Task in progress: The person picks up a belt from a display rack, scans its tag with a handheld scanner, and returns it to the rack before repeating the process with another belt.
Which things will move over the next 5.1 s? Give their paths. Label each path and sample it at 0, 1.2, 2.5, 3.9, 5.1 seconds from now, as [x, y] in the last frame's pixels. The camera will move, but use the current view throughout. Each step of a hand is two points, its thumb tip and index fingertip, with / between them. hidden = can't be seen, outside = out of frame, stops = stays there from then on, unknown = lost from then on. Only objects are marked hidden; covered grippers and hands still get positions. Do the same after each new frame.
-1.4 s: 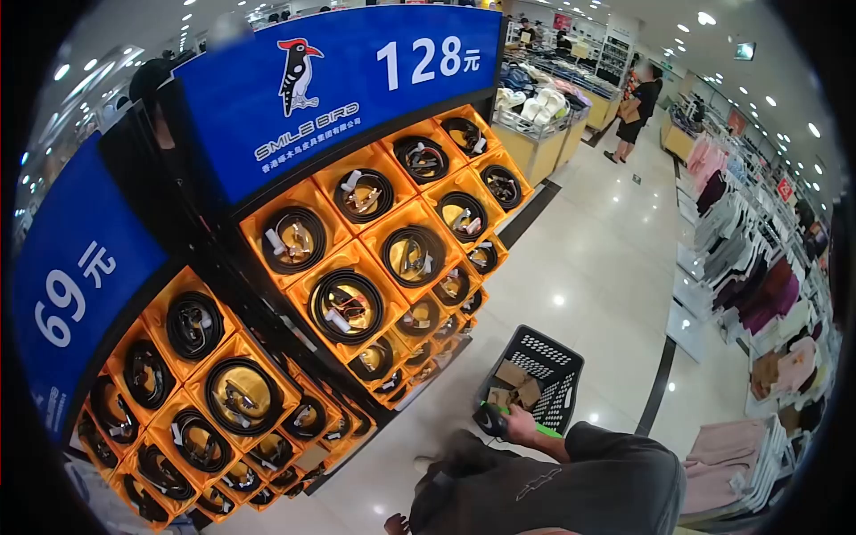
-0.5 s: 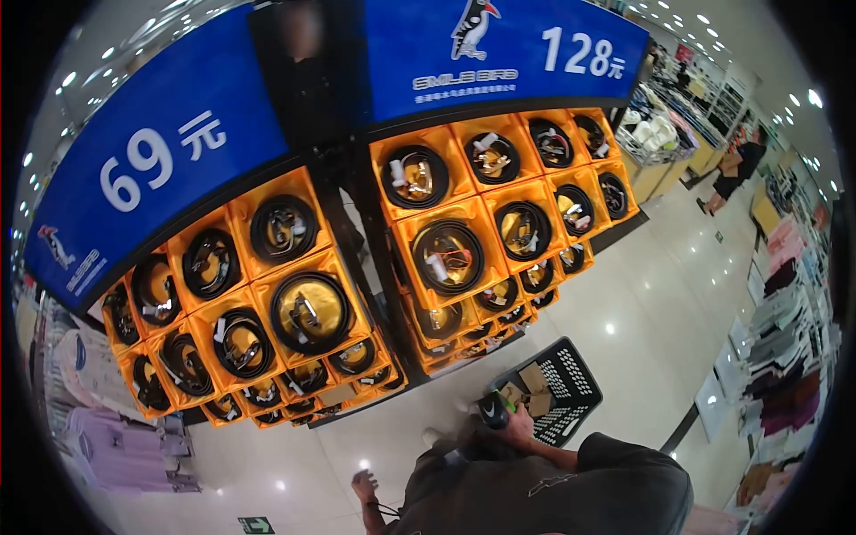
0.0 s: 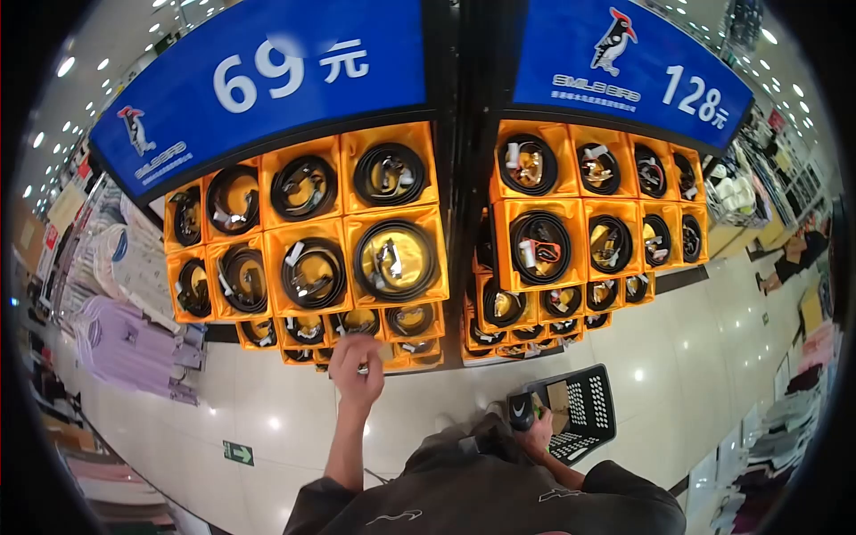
black handheld barcode scanner: [520, 411] [534, 404] [561, 433] [640, 371] [598, 393]
left hand: [370, 347]/[375, 343] [416, 267]/[414, 246] [421, 267]/[420, 251] [419, 266]/[420, 251] [530, 280]/[540, 273]
right hand: [517, 427]/[532, 411] [534, 424]/[546, 409] [563, 420]/[558, 423] [627, 387]/[628, 380] [597, 414]/[604, 405]

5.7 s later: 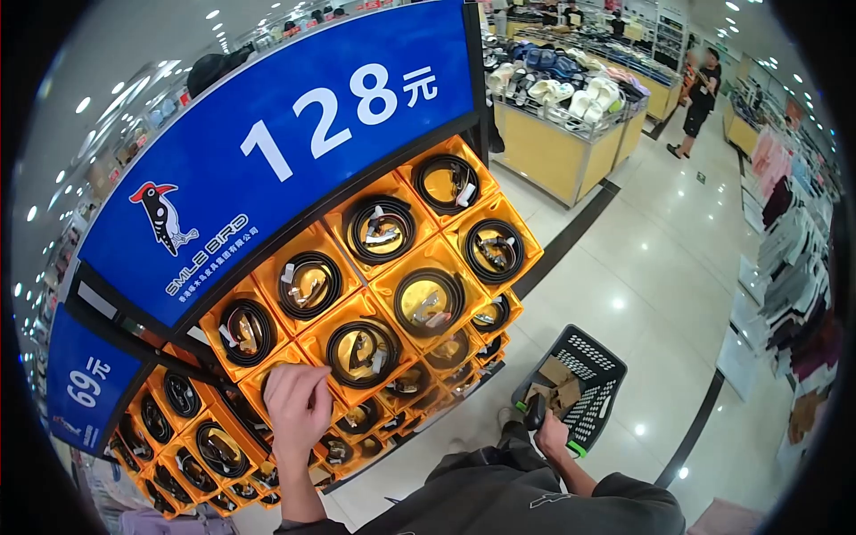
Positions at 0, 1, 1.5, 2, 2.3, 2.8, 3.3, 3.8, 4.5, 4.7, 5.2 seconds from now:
black handheld barcode scanner: [535, 412] [562, 374] [572, 358] [596, 324] [600, 323] [542, 389] [532, 398] [546, 408] [528, 449] stops
coiled black belt with red tag: [445, 183] [450, 184] [480, 177] [463, 194] [474, 262] [441, 361] [450, 434] [465, 459] [483, 493] [490, 490] [470, 488]
left hand: [321, 381]/[323, 374] [423, 179]/[420, 171] [456, 179]/[454, 153] [430, 185]/[425, 179] [439, 259]/[443, 258] [406, 370]/[407, 366] [427, 436]/[412, 423] [431, 496]/[417, 475] [487, 507]/[466, 496] [502, 507]/[473, 484] [465, 504]/[450, 484]
right hand: [542, 428]/[547, 419] [569, 394]/[572, 384] [575, 376]/[575, 364] [592, 351]/[587, 327] [596, 368]/[584, 330] [542, 437]/[536, 417] [512, 443]/[516, 412] [517, 462]/[511, 425] [506, 503]/[490, 477] [512, 493]/[494, 473] [509, 495]/[494, 462]

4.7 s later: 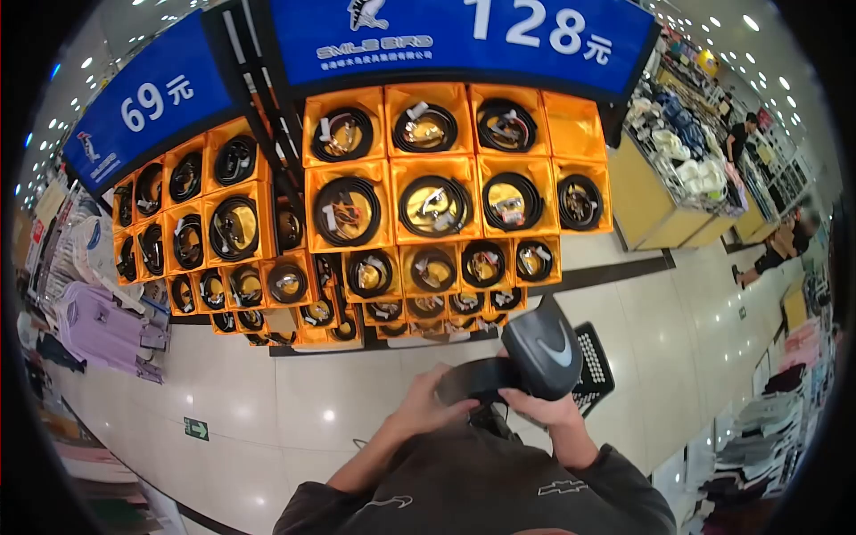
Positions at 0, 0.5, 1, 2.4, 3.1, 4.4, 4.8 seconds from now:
black handheld barcode scanner: [542, 349] [546, 340] [500, 362] [453, 355] [450, 364] [439, 350] [446, 342]
coiled black belt with red tag: [477, 384] [465, 369] [445, 380] [395, 384] [418, 390] [391, 369] [408, 373]
left hand: [474, 411]/[463, 372] [443, 389]/[442, 360] [451, 380]/[438, 346] [416, 363]/[405, 354] [394, 378]/[408, 356] [415, 364]/[413, 352] [400, 337]/[396, 331]
right hand: [503, 390]/[506, 354] [507, 383]/[516, 337] [458, 409]/[466, 359] [429, 403]/[428, 374] [440, 405]/[437, 381] [422, 395]/[416, 368] [434, 380]/[433, 367]

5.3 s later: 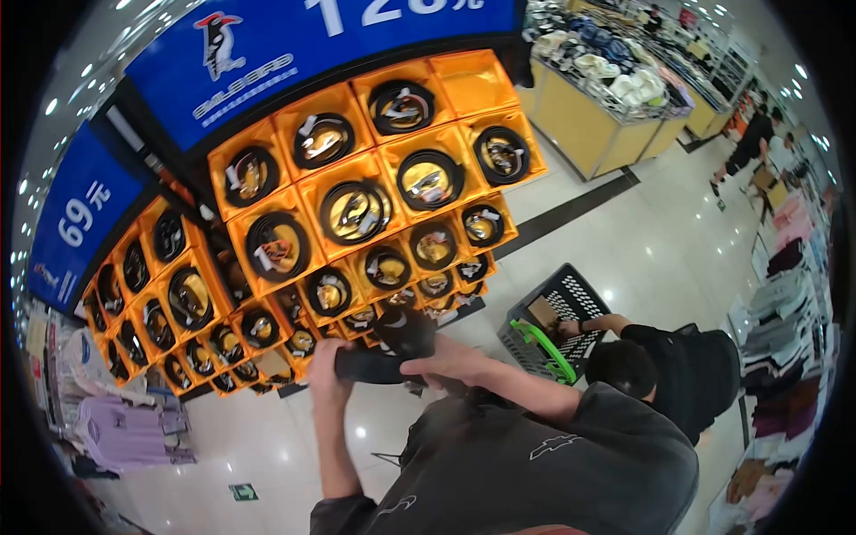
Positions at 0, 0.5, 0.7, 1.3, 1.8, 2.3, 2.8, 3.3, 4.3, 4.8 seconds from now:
black handheld barcode scanner: [405, 333] [401, 329] [398, 326] [399, 314] [407, 318] [404, 322] [414, 325] [434, 308] [537, 237] [552, 157]
coiled black belt with red tag: [369, 365] [370, 359] [358, 359] [364, 342] [381, 351] [371, 353] [368, 351] [377, 352] [475, 269] [516, 165]
left hand: [351, 353]/[344, 343] [374, 340]/[365, 334] [348, 328]/[344, 331] [379, 333]/[371, 323] [354, 346]/[353, 321] [384, 345]/[383, 338] [344, 339]/[343, 317] [372, 351]/[367, 344] [471, 280]/[456, 273] [501, 167]/[518, 125]
right hand: [400, 371]/[399, 358] [393, 368]/[393, 344] [391, 364]/[392, 348] [393, 350]/[388, 337] [406, 337]/[404, 343] [403, 344]/[394, 341] [423, 329]/[415, 343] [459, 327]/[431, 328] [499, 267]/[512, 244] [532, 182]/[538, 159]

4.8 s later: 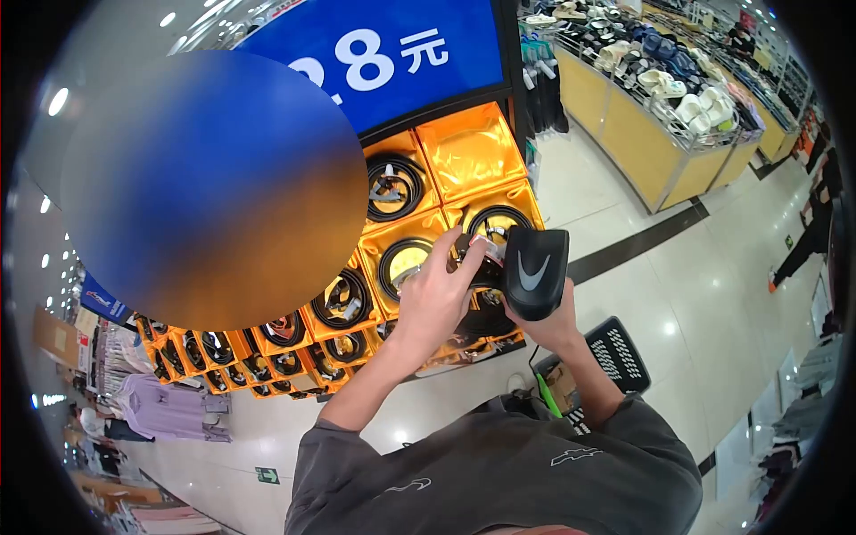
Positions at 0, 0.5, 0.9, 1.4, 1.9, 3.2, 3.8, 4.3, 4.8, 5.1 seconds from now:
black handheld barcode scanner: [535, 272] [591, 195] [590, 226] [583, 236] [577, 239] [607, 257] [574, 270] [498, 354] [417, 427] [456, 429]
coiled black belt with red tag: [479, 288] [476, 158] stops
coiled black belt: [499, 234] [499, 234] [499, 234] [499, 234] [499, 234] [516, 239] [518, 307] [461, 387] [401, 441] [389, 453]
left hand: [461, 288]/[480, 242] [462, 144]/[448, 124] [462, 139]/[457, 106] [460, 143]/[470, 125] [462, 141]/[464, 134] [502, 235]/[495, 203] [511, 302]/[494, 269] [454, 391]/[445, 363] [407, 445]/[406, 425] [382, 452]/[381, 434]
right hand: [502, 305]/[516, 274] [558, 211]/[566, 206] [566, 244]/[573, 232] [559, 257]/[567, 243] [553, 259]/[561, 246] [580, 273]/[588, 269] [546, 308]/[553, 278] [486, 392]/[490, 342] [417, 454]/[415, 413] [454, 463]/[462, 425]

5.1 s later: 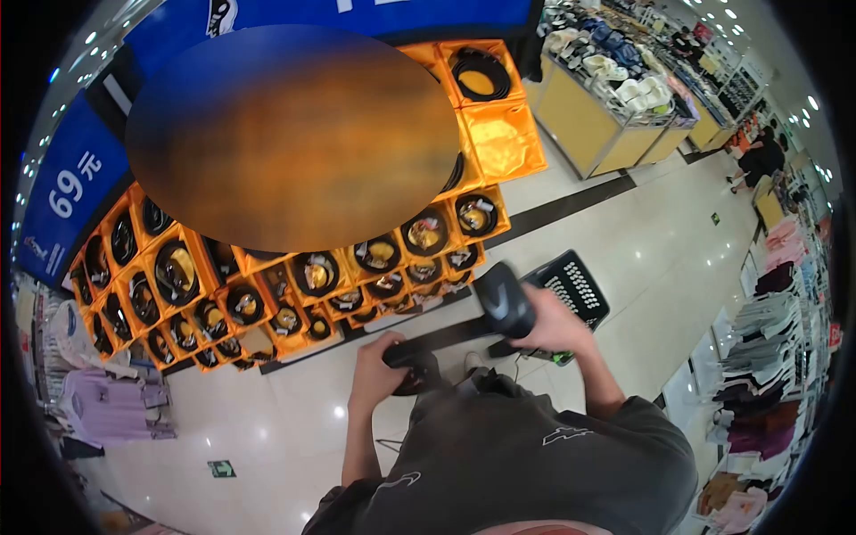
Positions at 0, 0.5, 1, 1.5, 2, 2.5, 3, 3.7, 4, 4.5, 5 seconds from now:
black handheld barcode scanner: [504, 301] [576, 272] [600, 319] [562, 340] [552, 341] [570, 326] [549, 336] [559, 323] [569, 317] [561, 325] [549, 321]
coiled black belt: [421, 358] [506, 330] [523, 371] [535, 405] [530, 392] [538, 372] [508, 375] [541, 364] [519, 352] [542, 358] [522, 350]
left hand: [407, 366]/[404, 342] [496, 387]/[486, 364] [540, 396]/[509, 360] [570, 391]/[559, 392] [534, 386]/[537, 383] [544, 350]/[534, 355] [497, 331]/[495, 357] [545, 341]/[543, 343] [529, 336]/[521, 334] [519, 348]/[546, 314] [504, 338]/[508, 327]
right hand: [509, 339]/[509, 296] [545, 324]/[542, 286] [570, 380]/[567, 333] [563, 394]/[531, 365] [567, 382]/[543, 370] [574, 372]/[546, 354] [549, 379]/[538, 368] [565, 360]/[540, 351] [570, 354]/[542, 338] [570, 356]/[550, 354] [563, 350]/[533, 348]

